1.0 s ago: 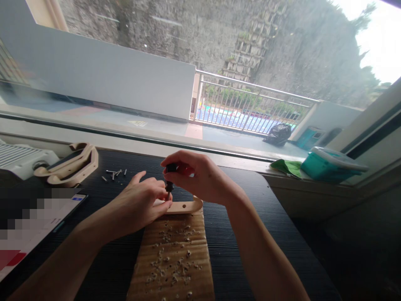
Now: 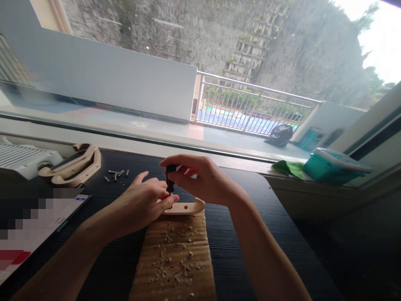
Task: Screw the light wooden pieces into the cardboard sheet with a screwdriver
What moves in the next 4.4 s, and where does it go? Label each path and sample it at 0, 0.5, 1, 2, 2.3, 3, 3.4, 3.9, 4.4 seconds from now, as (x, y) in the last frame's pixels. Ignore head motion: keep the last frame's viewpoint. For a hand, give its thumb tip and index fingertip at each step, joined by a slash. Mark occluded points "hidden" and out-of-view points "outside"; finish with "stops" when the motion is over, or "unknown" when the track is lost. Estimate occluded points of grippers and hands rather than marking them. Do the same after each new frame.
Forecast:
left hand: (175, 198)/(169, 209) (166, 200)/(170, 182) (162, 211)/(160, 216) (169, 206)/(170, 209) (168, 205)/(168, 206) (169, 208)/(169, 217) stops
right hand: (172, 175)/(159, 169) (169, 177)/(161, 172) (171, 177)/(162, 171) (177, 180)/(168, 174) (175, 178)/(168, 173) (174, 178)/(164, 172) (174, 180)/(164, 171) (173, 178)/(166, 170) (172, 180)/(159, 171)

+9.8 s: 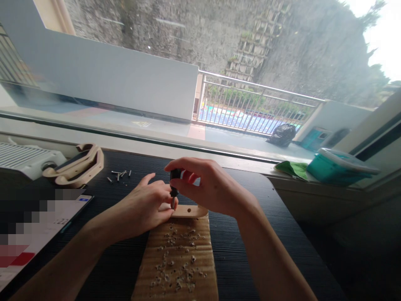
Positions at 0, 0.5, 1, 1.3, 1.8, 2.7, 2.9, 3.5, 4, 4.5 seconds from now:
black and red screwdriver: (174, 184) (175, 184) (169, 187) (174, 185) (170, 187) (173, 185) (176, 187) (170, 194) (172, 194) (175, 192)
left hand: (170, 206)/(172, 214) (171, 206)/(172, 215) (171, 204)/(170, 212) (171, 206)/(172, 214) (170, 205)/(173, 212) (171, 205)/(171, 214) (170, 207)/(173, 216) (167, 212)/(162, 220) stops
right hand: (176, 182)/(164, 174) (174, 181)/(166, 175) (176, 185)/(160, 179) (176, 185)/(172, 175) (168, 187)/(159, 180) (170, 187)/(169, 178) (175, 190)/(167, 183) (178, 191)/(173, 199) (180, 193)/(178, 201) (185, 188)/(184, 198)

